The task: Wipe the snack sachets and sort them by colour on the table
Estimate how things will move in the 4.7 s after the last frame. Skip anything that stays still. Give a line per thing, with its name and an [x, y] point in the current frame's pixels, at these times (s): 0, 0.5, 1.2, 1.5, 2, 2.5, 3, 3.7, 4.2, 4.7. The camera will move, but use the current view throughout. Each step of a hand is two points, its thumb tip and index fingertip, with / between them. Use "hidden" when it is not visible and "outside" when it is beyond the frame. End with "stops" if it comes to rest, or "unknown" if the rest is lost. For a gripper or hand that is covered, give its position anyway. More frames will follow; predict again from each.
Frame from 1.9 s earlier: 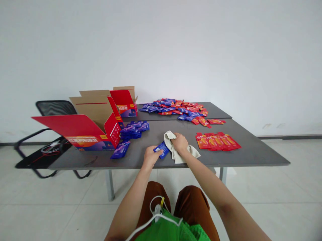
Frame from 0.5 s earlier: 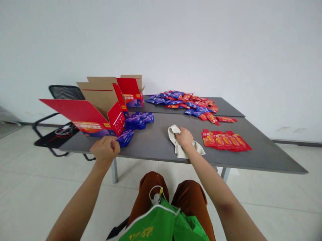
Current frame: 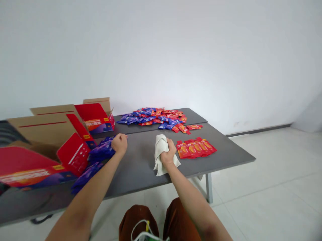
white cloth: [161, 153] [160, 154] [159, 157] [158, 177] [163, 167] [159, 181] [163, 172] [169, 155] [151, 183] [163, 174]
blue snack sachet: hidden [165, 126] [146, 144] [150, 161] [147, 171] [149, 164] [146, 175] [149, 164] [145, 169] [144, 174]
left hand: [123, 136]/[127, 137] [162, 124]/[155, 126] [141, 146]/[144, 143] [142, 179]/[143, 181] [138, 187]/[144, 177] [139, 190]/[144, 180] [136, 192]/[144, 178] [153, 177]/[147, 163] [137, 168]/[141, 167] [138, 169]/[141, 167]

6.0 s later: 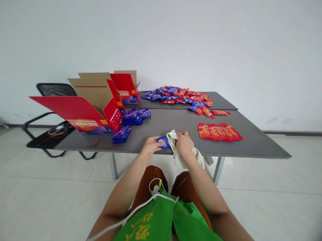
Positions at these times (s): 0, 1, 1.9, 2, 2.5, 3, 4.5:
white cloth: [180, 153] [180, 149] [188, 150] [188, 148] [188, 148] [189, 148] [175, 136]
blue snack sachet: [163, 143] [132, 133] stops
blue snack sachet: hidden hidden [194, 108] [194, 108] [183, 116] [168, 126] [158, 140]
left hand: [166, 143]/[160, 137] [135, 141]/[137, 138] [180, 107]/[179, 108] [186, 103]/[184, 105] unknown
right hand: [180, 136]/[176, 132] [181, 139]/[179, 132] [191, 137]/[186, 131] [194, 138]/[189, 132] [193, 140]/[190, 132] [192, 138]/[190, 132] [162, 130]/[155, 130]

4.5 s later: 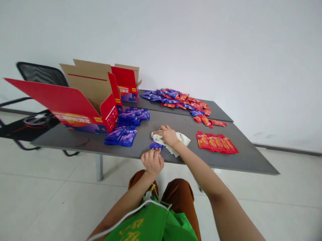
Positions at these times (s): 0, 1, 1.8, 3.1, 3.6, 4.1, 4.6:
white cloth: [174, 142] [174, 138] [165, 152] [166, 152] [176, 144] stops
blue snack sachet: [156, 145] [160, 140] [149, 144] [149, 144] [151, 135] [128, 134] [130, 135]
left hand: [159, 155]/[159, 149] [167, 151]/[162, 142] [153, 142]/[156, 141] [154, 144]/[155, 142] [146, 140]/[145, 133] [139, 144]/[135, 138] [132, 144]/[134, 138]
right hand: [161, 135]/[153, 133] [173, 123]/[170, 122] [160, 143]/[152, 138] [160, 142]/[153, 138] [175, 135]/[170, 129] [173, 137]/[168, 131] [173, 138]/[168, 132]

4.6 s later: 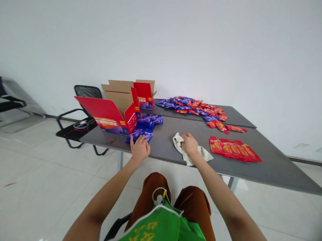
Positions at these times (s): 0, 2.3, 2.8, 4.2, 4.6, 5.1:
white cloth: [186, 149] [197, 164] [185, 161] [192, 149] [195, 141] [179, 151]
blue snack sachet: hidden [182, 140] [171, 148] [173, 143] [170, 136] [167, 141]
left hand: [147, 144]/[149, 139] [183, 141]/[183, 144] [174, 147]/[178, 148] [172, 145]/[176, 143] [166, 140]/[166, 139] [169, 153]/[171, 149]
right hand: [184, 141]/[180, 135] [198, 154]/[193, 144] [182, 149]/[175, 142] [182, 139]/[179, 137] [195, 131]/[188, 123] [167, 144]/[168, 138]

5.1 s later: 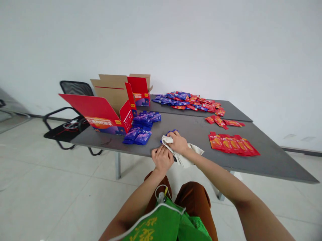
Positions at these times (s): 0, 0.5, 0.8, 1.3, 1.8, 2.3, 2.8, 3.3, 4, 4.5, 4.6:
white cloth: [179, 150] [178, 144] [182, 144] [181, 145] [197, 150] [199, 155] [198, 155] [199, 155] [196, 156] [197, 153] [197, 151]
blue snack sachet: [167, 140] [164, 143] [166, 142] [168, 140] [170, 138] [153, 133] [143, 137] stops
left hand: [170, 152]/[172, 148] [170, 152]/[172, 148] [170, 152]/[172, 146] [169, 151]/[170, 149] [169, 143]/[165, 136] [155, 136]/[157, 132] [139, 146]/[143, 138] [146, 145]/[150, 139] [167, 123]/[168, 124] [181, 110]/[179, 106] [184, 109]/[183, 105]
right hand: [166, 142]/[168, 137] [171, 133]/[167, 129] [174, 133]/[171, 130] [171, 137]/[166, 132] [187, 140]/[183, 133] [191, 145]/[186, 138] [191, 145]/[186, 138] [191, 145]/[186, 137] [193, 147]/[187, 138] [195, 149]/[188, 137] [195, 149]/[188, 138]

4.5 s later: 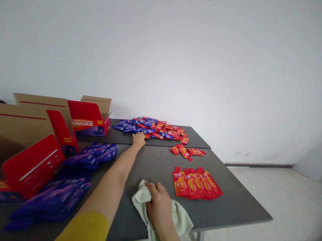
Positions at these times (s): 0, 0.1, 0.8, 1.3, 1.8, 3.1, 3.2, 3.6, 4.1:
white cloth: [156, 212] [157, 207] [159, 212] [159, 215] [151, 207] [148, 209] [149, 200] [153, 193] [139, 210]
red snack sachet: [146, 137] [148, 136] [149, 154] [132, 200] [130, 209] [129, 192] [129, 206] [123, 193] [116, 192]
left hand: [144, 140]/[143, 135] [147, 139]/[147, 134] [143, 155]/[145, 155] [123, 208]/[128, 201] [125, 212]/[124, 205] [125, 222]/[126, 213] [131, 222]/[127, 211] [120, 205]/[117, 206] [105, 207]/[99, 202]
right hand: [154, 204]/[146, 184] [154, 203]/[146, 184] [153, 194]/[148, 182] [159, 194]/[153, 181] [139, 192]/[137, 182] [135, 202]/[125, 196] [137, 187]/[132, 181] [151, 177]/[146, 166] [125, 197]/[118, 191]

